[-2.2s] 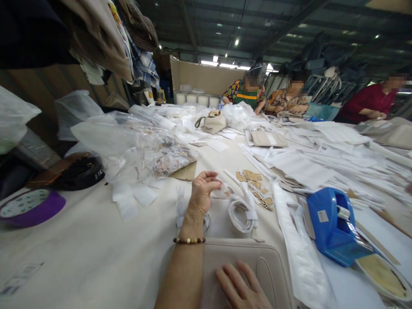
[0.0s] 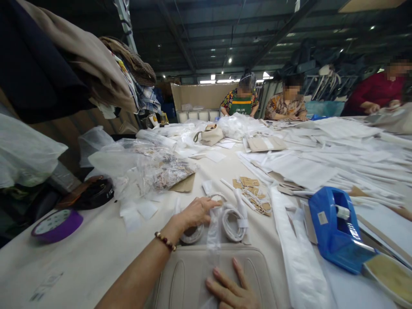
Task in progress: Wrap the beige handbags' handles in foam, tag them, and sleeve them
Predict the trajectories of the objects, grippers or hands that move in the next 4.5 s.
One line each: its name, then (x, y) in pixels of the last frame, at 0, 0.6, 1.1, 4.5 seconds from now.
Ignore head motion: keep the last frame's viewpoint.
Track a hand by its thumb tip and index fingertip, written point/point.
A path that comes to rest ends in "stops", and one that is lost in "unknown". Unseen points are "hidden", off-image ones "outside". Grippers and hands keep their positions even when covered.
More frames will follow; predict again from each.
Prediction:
long translucent foam band: (214, 243) (211, 240) (211, 241) outside
left hand: (207, 216)/(221, 207) (210, 216)/(208, 218) (209, 208)/(209, 210) outside/(218, 271)
right hand: (220, 299)/(221, 307) (220, 295)/(220, 302) (215, 297)/outside outside

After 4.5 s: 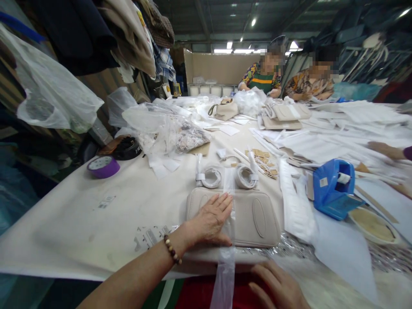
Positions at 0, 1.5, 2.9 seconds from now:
long translucent foam band: (227, 225) (227, 225) (230, 199)
left hand: (230, 247)/(233, 204) (231, 248)/(234, 204) (228, 221)/(231, 209)
right hand: (256, 285)/(246, 279) (238, 299)/(228, 289) (235, 188)/(232, 196)

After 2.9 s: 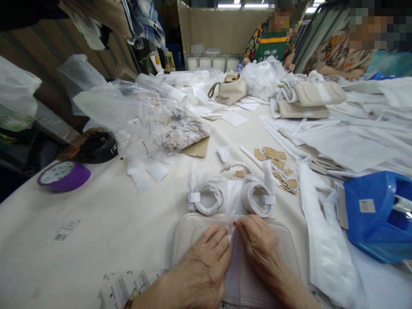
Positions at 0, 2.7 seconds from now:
left hand: (231, 276)/(235, 250) (237, 267)/(239, 237)
right hand: (242, 224)/(238, 233) (276, 264)/(280, 279)

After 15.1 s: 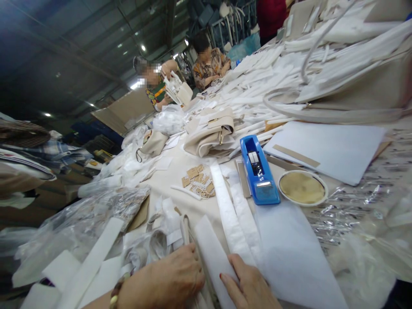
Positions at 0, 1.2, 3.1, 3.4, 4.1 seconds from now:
beige handbag with coiled handles: (177, 288) (161, 294) (169, 282) (157, 285) (159, 296)
white foam strip: (216, 259) (198, 269) hidden hidden hidden
right hand: (226, 275)/(222, 267) (218, 303)/outside unknown

